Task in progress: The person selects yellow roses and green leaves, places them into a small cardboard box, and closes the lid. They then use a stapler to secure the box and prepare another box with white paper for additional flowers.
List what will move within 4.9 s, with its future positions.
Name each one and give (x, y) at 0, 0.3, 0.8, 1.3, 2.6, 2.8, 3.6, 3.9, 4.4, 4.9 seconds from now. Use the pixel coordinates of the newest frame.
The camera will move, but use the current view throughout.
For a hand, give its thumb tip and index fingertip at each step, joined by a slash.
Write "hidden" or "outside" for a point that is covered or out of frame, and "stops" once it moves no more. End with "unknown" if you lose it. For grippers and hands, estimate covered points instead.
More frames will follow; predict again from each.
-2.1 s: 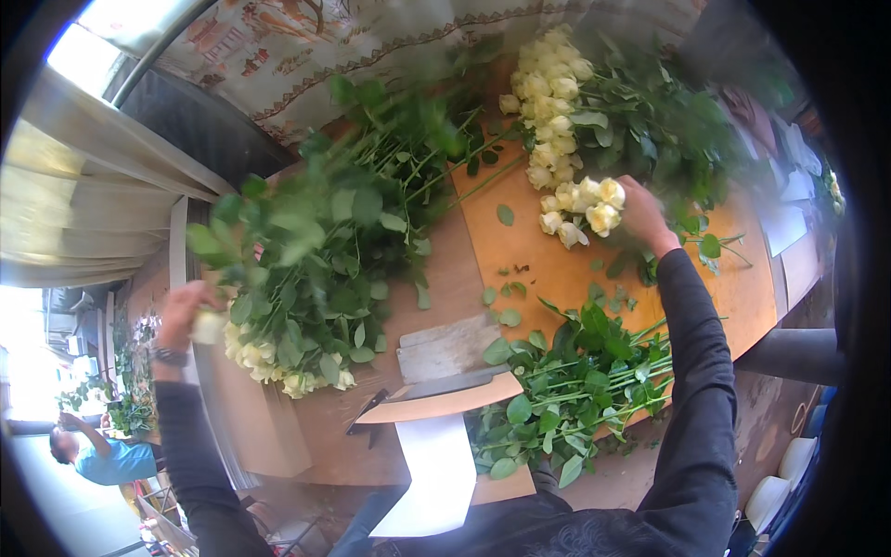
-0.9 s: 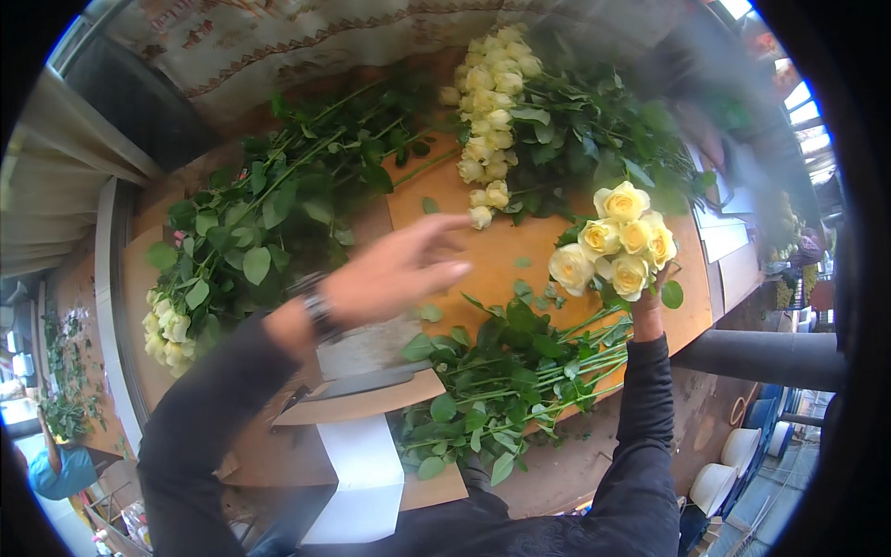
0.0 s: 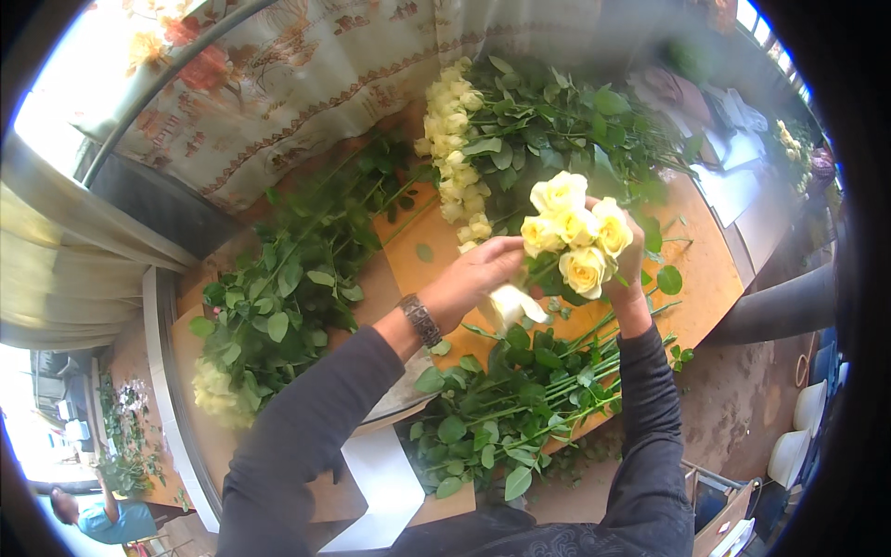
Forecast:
bunch of yellow roses: (578, 244) (570, 247) (586, 272) (558, 298) (568, 299) (592, 304) (687, 230) (767, 191) (796, 230) (800, 202)
single pale yellow rose: hidden hidden (533, 220) (541, 222) (499, 262) (504, 270) (491, 262) (486, 255) (510, 256) (519, 271)
left hand: (519, 247)/(526, 245) (559, 261)/(553, 215) (551, 228)/(543, 195) (500, 187)/(544, 203) (468, 279)/(484, 260) (474, 284)/(491, 275) (459, 288)/(452, 300) (462, 283)/(460, 294) (503, 254)/(490, 223) (394, 286)/(400, 258)
right hand: (566, 238)/(577, 208) (560, 249)/(570, 204) (596, 271)/(587, 261) (557, 296)/(557, 283) (575, 288)/(570, 275) (600, 292)/(597, 275) (681, 236)/(684, 220) (754, 171)/(757, 158) (815, 204)/(819, 190) unknown

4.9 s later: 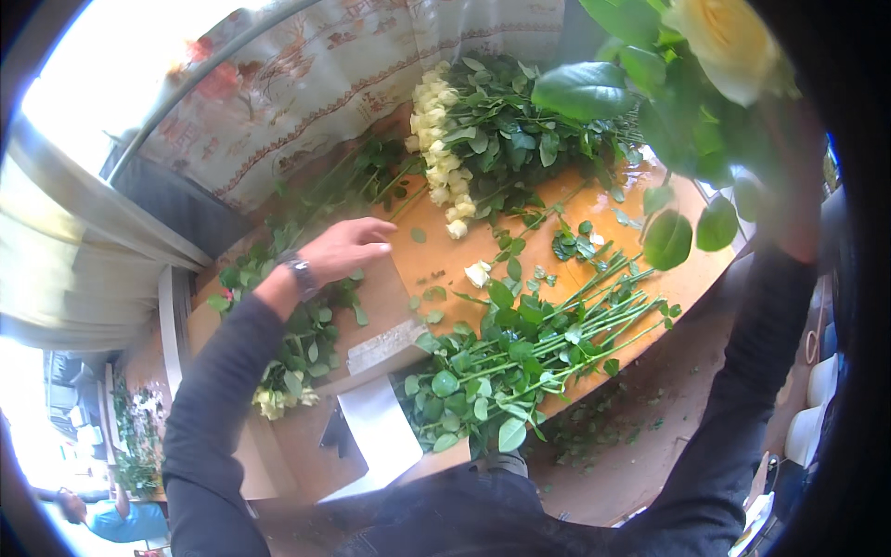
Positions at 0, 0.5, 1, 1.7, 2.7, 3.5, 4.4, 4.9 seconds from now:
bunch of yellow roses: (746, 129) (735, 89) (774, 234) (421, 423) (410, 408) (401, 411) stops
white paper sheet: (380, 439) (380, 439) (377, 448) (374, 478) stops
left hand: (385, 249)/(391, 230) (300, 439)/(314, 404) (357, 484)/(379, 456) (394, 458)/(390, 421) (401, 454)/(390, 421) (392, 465)/(397, 462) (384, 428)/(371, 406) (385, 459)/(390, 463)

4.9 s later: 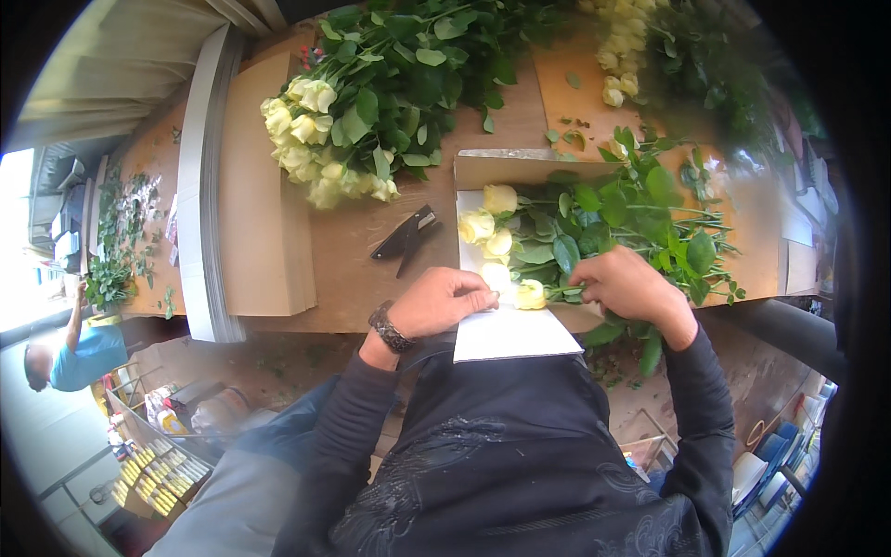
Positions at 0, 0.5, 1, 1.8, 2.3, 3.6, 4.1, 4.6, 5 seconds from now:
left hand: (493, 294)/(486, 302) (495, 303)/(504, 265) (487, 292)/(502, 271) (496, 296)/(498, 260) (492, 295)/(493, 263) (482, 231)/(483, 214) (490, 237)/(495, 225) (484, 217)/(488, 195) (485, 242)/(480, 222)
right hand: (587, 298)/(578, 285) (691, 260)/(686, 251) (648, 276)/(644, 268) (559, 258)/(549, 253) (540, 272)/(543, 267) (530, 276)/(512, 243) (548, 211)/(541, 190) (532, 230)/(527, 215) (525, 225)/(522, 214)

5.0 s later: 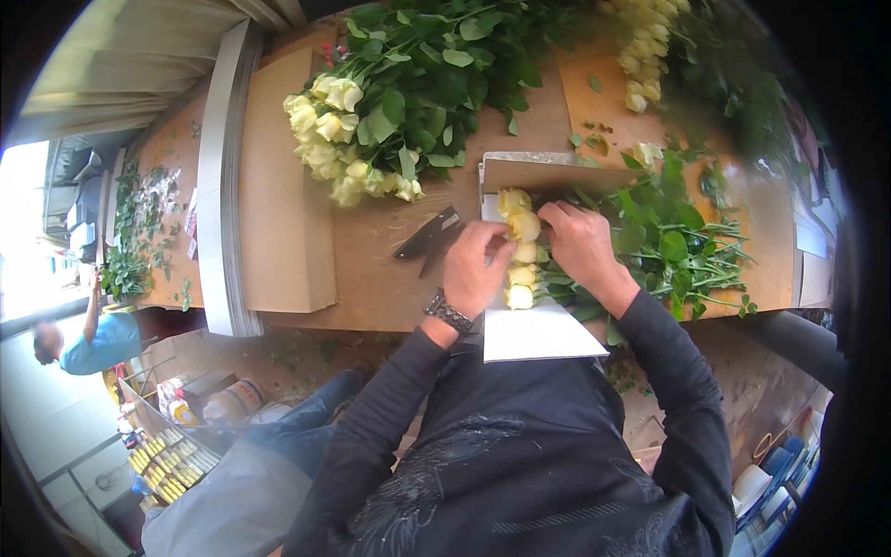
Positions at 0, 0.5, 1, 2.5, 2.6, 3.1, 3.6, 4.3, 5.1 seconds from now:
left hand: (509, 245)/(505, 225) (516, 291)/(504, 257) (520, 270)/(516, 225) (519, 257)/(521, 217) (499, 257)/(494, 223) (512, 299)/(505, 272) (505, 284)/(497, 264) (509, 257)/(500, 243) (504, 277)/(493, 239)
right hand: (548, 230)/(546, 219) (557, 261)/(543, 226) (549, 256)/(534, 224) (661, 214)/(660, 195) (636, 221)/(635, 208) (555, 256)/(545, 233) (553, 257)/(539, 233) (546, 284)/(544, 272) (551, 281)/(547, 271)

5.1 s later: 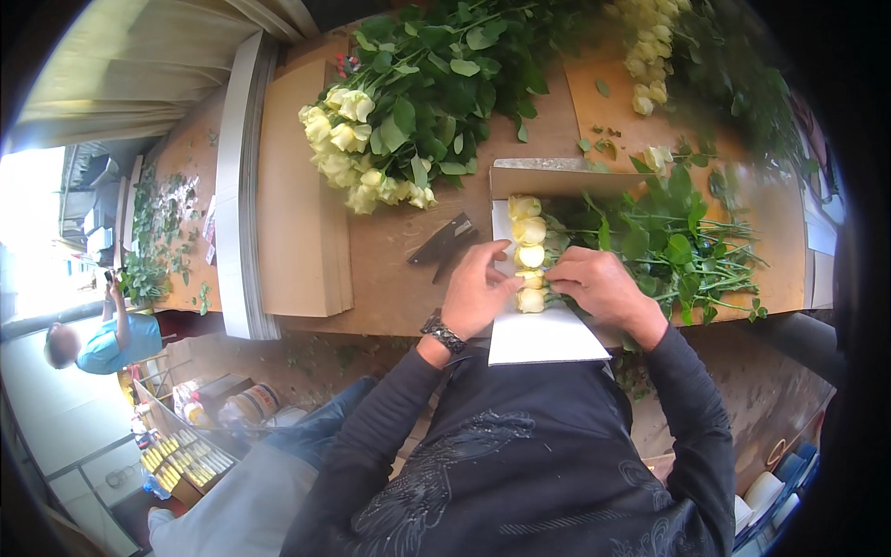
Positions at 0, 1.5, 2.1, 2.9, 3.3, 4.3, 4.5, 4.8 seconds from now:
bunch of yellow roses: (551, 248) (548, 256) (551, 256) (645, 244) stops
white paper sheet: (537, 326) (537, 326) (537, 326) (536, 253) (539, 253) (538, 259) (538, 262) (538, 287)
brown corrugated cardboard wrap: (557, 234) (557, 234) (557, 234) (557, 234) (557, 234) (534, 230) (532, 241) (544, 254)
left hand: (515, 282)/(504, 245) (524, 253)/(514, 238) (512, 241)/(503, 227) (495, 238)/(491, 223) (553, 297)/(550, 224) (565, 289)/(553, 224) (563, 283)/(551, 227) (520, 295)/(531, 274)
right hand: (560, 285)/(556, 275) (561, 251)/(553, 227) (570, 252)/(558, 228) (561, 233)/(570, 242) (558, 230)/(572, 241) (539, 221)/(527, 215) (538, 231)/(528, 217) (538, 252)/(535, 224)

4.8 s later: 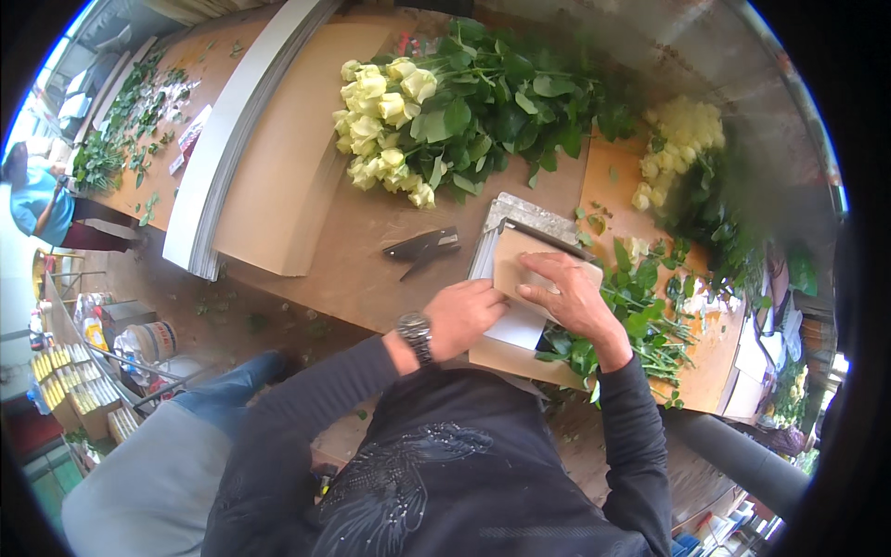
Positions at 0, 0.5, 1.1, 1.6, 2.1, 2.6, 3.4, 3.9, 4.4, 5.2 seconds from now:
brown corrugated cardboard wrap: (536, 290) (541, 295) (540, 293) (540, 291) (539, 291) (538, 289) (537, 290) (541, 291) (542, 293) (557, 297)
black stapler: (422, 248) (422, 248) (422, 248) (422, 248) (422, 248) (422, 248) (425, 255) (449, 302) (447, 281) (564, 309)
left hand: (489, 320)/(506, 304) (497, 303)/(498, 280) (502, 289)/(486, 256) (500, 291)/(484, 261) (504, 284)/(487, 258) (505, 280)/(488, 265) (419, 275)/(420, 245) (420, 315)/(452, 275) (429, 281)/(438, 269) (544, 363)/(544, 289)
right hand: (524, 287)/(526, 262) (520, 292)/(523, 259) (508, 346)/(512, 268) (513, 344)/(514, 271) (513, 339)/(517, 267) (500, 353)/(516, 300) (502, 354)/(516, 302) (502, 354)/(515, 301) (502, 350)/(516, 298) (551, 349)/(558, 309)

